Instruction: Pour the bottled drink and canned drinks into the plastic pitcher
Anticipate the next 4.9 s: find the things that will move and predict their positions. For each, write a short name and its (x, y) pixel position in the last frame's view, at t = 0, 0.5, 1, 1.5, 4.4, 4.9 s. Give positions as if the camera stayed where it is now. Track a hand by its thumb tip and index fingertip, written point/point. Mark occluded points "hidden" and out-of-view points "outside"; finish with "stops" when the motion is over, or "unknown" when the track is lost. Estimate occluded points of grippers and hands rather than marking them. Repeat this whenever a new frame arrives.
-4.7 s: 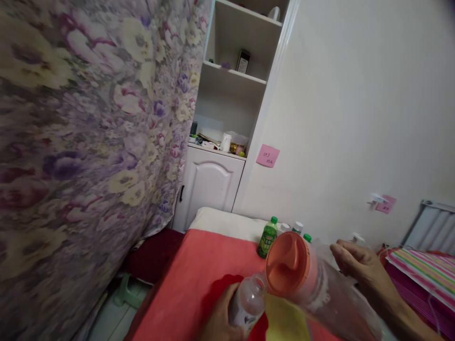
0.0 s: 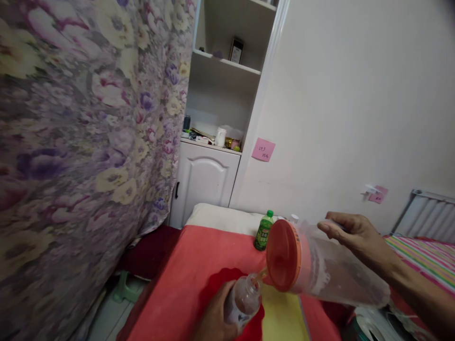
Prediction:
clear plastic bottle with white label: (242, 301) (243, 301) (243, 302) (243, 302) (235, 291) (237, 292)
plastic pitcher with orange lid: (325, 268) (325, 268) (324, 268) (323, 269) (300, 297) (300, 297)
right hand: (318, 224)/(340, 240) (317, 223)/(338, 239) (315, 224)/(336, 240) (312, 225)/(333, 240) outside/(331, 333) outside

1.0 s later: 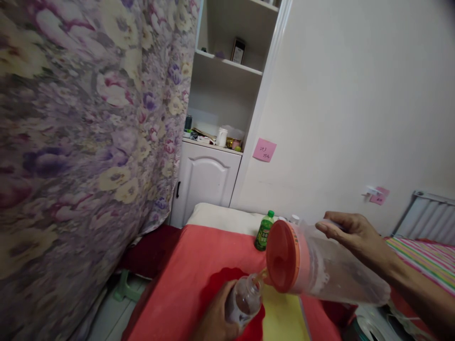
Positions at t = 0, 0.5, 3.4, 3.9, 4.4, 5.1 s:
clear plastic bottle with white label: (244, 301) (244, 301) (236, 290) (238, 291) (238, 295) (238, 298)
white bottle cap: hidden hidden outside outside (273, 324) (260, 274)
plastic pitcher with orange lid: (325, 268) (324, 268) (301, 297) stops
right hand: (317, 224)/(338, 240) (314, 225)/(334, 240) outside/(331, 334) outside (272, 336)/(266, 297) (260, 287)/(258, 263)

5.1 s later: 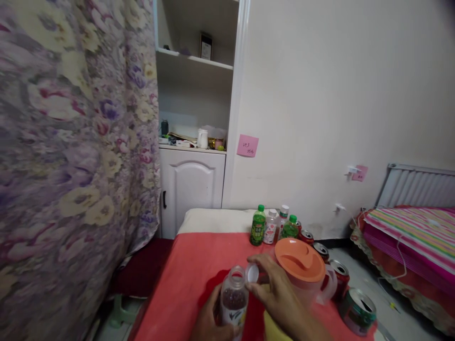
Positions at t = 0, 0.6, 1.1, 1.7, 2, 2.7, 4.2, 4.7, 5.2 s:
white bottle cap: (252, 274) (245, 272) (242, 275) (242, 274) (241, 273) (241, 273) (240, 273) (240, 273) (243, 276)
left hand: (237, 328)/(234, 284) (237, 334)/(237, 287) stops
right hand: (253, 286)/(249, 262) (246, 289)/(236, 266) (249, 281)/(231, 279) (247, 282)/(239, 281) (234, 292)/(243, 273) (242, 289)/(240, 271) (244, 293)/(231, 263) (244, 292)/(231, 265) (249, 295)/(240, 281)

